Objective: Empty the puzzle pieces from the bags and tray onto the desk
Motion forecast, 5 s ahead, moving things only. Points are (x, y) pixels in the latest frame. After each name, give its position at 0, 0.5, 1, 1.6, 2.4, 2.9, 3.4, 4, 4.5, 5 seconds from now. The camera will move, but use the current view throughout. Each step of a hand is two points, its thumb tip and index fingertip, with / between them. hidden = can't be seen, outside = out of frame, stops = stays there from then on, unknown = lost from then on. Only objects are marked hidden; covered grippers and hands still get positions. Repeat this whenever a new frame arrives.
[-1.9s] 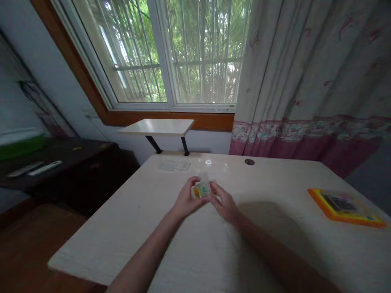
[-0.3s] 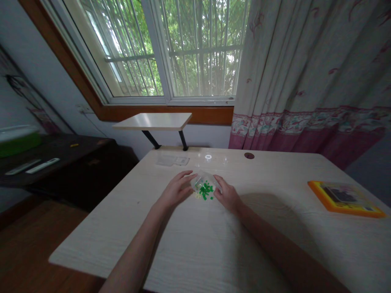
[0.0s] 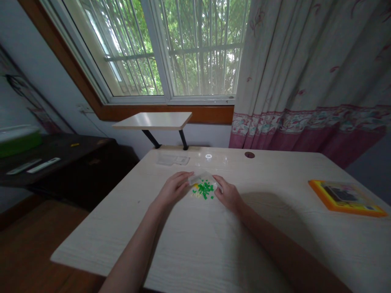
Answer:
small clear plastic case: (202, 179) (203, 178) (167, 168) (160, 171) (160, 167) (160, 162) hidden hidden hidden (158, 169)
larger clear plastic case: (341, 193) (341, 193) (341, 193) (341, 193) (337, 192) (336, 191) (321, 183) (254, 179) (233, 184) (210, 176)
left hand: (189, 182)/(194, 174) (206, 190)/(204, 175) (165, 169)/(155, 164) (160, 174)/(155, 171) (162, 172)/(160, 168) (168, 163)/(167, 157) (170, 163)/(167, 157) (170, 162)/(167, 157) (169, 161)/(165, 156) (211, 190)/(207, 167)
right hand: (219, 189)/(211, 176) (214, 190)/(207, 176) (239, 181)/(231, 178) (345, 197)/(337, 186) (330, 195)/(330, 182) (330, 196)/(327, 182) (314, 188)/(315, 173) (255, 187)/(252, 169) (233, 193)/(230, 175) (209, 186)/(215, 173)

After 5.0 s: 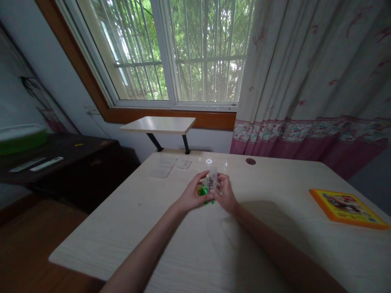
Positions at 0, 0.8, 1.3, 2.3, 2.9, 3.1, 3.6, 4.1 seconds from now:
larger clear plastic case: (212, 181) (210, 188) (211, 187) (208, 182) (206, 174) (209, 179) (207, 182) (200, 177)
left hand: (212, 195)/(208, 172) (209, 198)/(209, 178) (209, 197)/(209, 179) (193, 186)/(195, 177) (201, 186)/(201, 181) (204, 189)/(202, 184) (205, 193)/(204, 184) (194, 179)/(191, 175)
right hand: (210, 191)/(216, 178) (212, 199)/(211, 193) unknown

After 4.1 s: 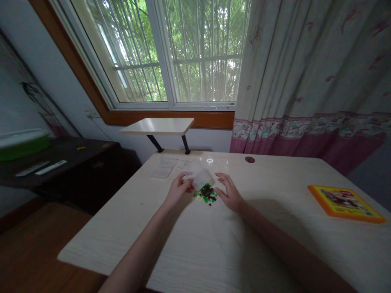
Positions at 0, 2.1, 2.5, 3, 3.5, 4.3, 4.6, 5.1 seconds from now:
larger clear plastic case: (200, 176) (156, 182) stops
orange puzzle box: (345, 203) hidden (237, 177) (215, 192) (213, 193) (209, 186) (209, 185) (214, 184)
left hand: (194, 179)/(192, 175) (170, 180)/(161, 174) (209, 189)/(209, 178) (208, 199)/(212, 183) (202, 197)/(209, 182) (193, 190)/(198, 177) (194, 187)/(196, 176) (196, 189)/(200, 179)

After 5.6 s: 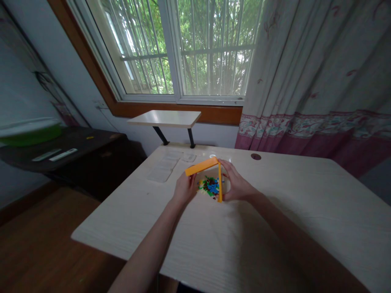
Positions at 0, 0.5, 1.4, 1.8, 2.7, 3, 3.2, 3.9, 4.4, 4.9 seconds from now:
orange puzzle box: (209, 173) (214, 173) (218, 164) (220, 165) (168, 179) (173, 187) (173, 188) (180, 184) (182, 178) (183, 173)
pile of colorful puzzle pieces: (210, 187) (210, 187) (210, 187) (210, 187) (210, 187) (210, 187) (210, 187) (212, 196) stops
left hand: (195, 174)/(198, 171) (199, 177)/(200, 170) (207, 180)/(207, 173) (215, 190)/(213, 174) (155, 175)/(155, 173) (159, 182)/(160, 182) (161, 184)/(159, 182) (184, 199)/(172, 184) (185, 191)/(180, 182) (188, 184)/(181, 175)
right hand: (220, 198)/(219, 161) (227, 199)/(222, 163) (221, 187)/(227, 153) (210, 179)/(227, 153) (206, 177)/(202, 174) (199, 185)/(192, 184) (199, 191)/(192, 190) (205, 196)/(197, 192) (203, 190)/(196, 184) (207, 195)/(201, 185)

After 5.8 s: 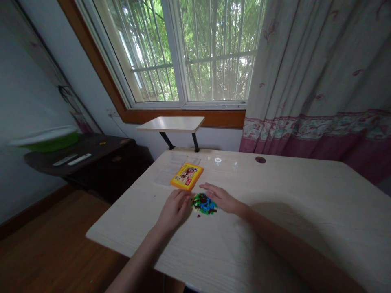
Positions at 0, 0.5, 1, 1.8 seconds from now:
pile of colorful puzzle pieces: (204, 204) (197, 208) (186, 214) (192, 212)
left hand: (189, 198)/(193, 195) (201, 219)/(200, 193) (193, 221)/(195, 198) (200, 222)/(195, 194)
right hand: (206, 195)/(199, 188) (195, 202)/(193, 188) (183, 205)/(182, 191) (203, 205)/(193, 190)

